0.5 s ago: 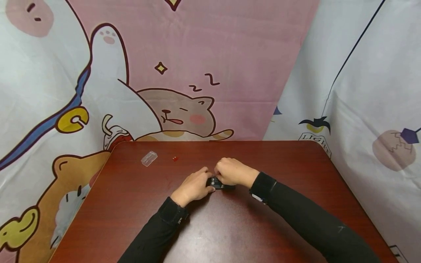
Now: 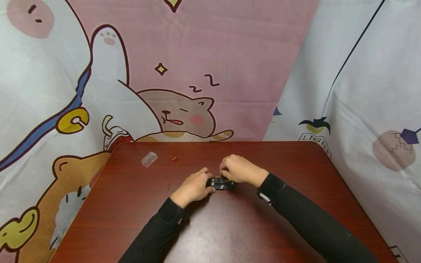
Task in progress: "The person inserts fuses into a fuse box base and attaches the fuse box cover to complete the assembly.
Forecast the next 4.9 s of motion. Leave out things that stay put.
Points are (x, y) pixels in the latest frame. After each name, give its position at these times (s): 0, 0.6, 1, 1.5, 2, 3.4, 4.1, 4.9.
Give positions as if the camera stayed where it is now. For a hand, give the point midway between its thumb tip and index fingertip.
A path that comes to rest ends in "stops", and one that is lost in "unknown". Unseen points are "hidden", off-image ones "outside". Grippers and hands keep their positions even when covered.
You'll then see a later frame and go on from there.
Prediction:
left hand: (214, 186) (214, 186) (214, 186) (214, 186) (214, 186) (173, 162) (172, 162) (185, 163)
right hand: (219, 175) (225, 177) (227, 186) stops

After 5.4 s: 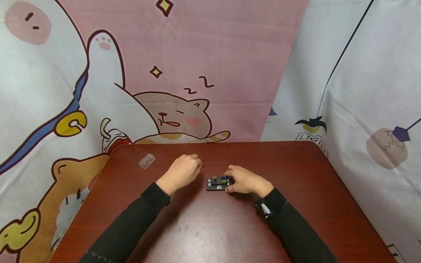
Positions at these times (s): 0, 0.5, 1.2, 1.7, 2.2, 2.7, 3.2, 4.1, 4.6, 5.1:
small red blade fuse: (202, 167) (212, 175) (214, 179) (215, 179) (215, 181) hidden hidden (215, 181) stops
left hand: (200, 168) (210, 177) (212, 183) (212, 183) (213, 183) (214, 183) (214, 183) (213, 183) (201, 177) (175, 164)

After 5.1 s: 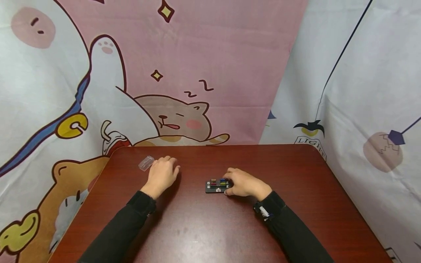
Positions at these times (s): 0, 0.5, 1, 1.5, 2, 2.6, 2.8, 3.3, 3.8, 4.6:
clear plastic fuse box cover: (146, 163) (149, 160) (148, 162) (147, 162) (152, 160) (179, 166) (188, 168) (200, 172) (209, 175) (217, 177)
left hand: (175, 166) (146, 160) (142, 164) (141, 166) (145, 164) (173, 169) (182, 171) (195, 175) (205, 176) (213, 178)
right hand: (222, 189) (222, 189) (223, 189) (223, 189) (222, 189) (223, 189) (223, 189) (223, 189) (223, 187) (219, 179)

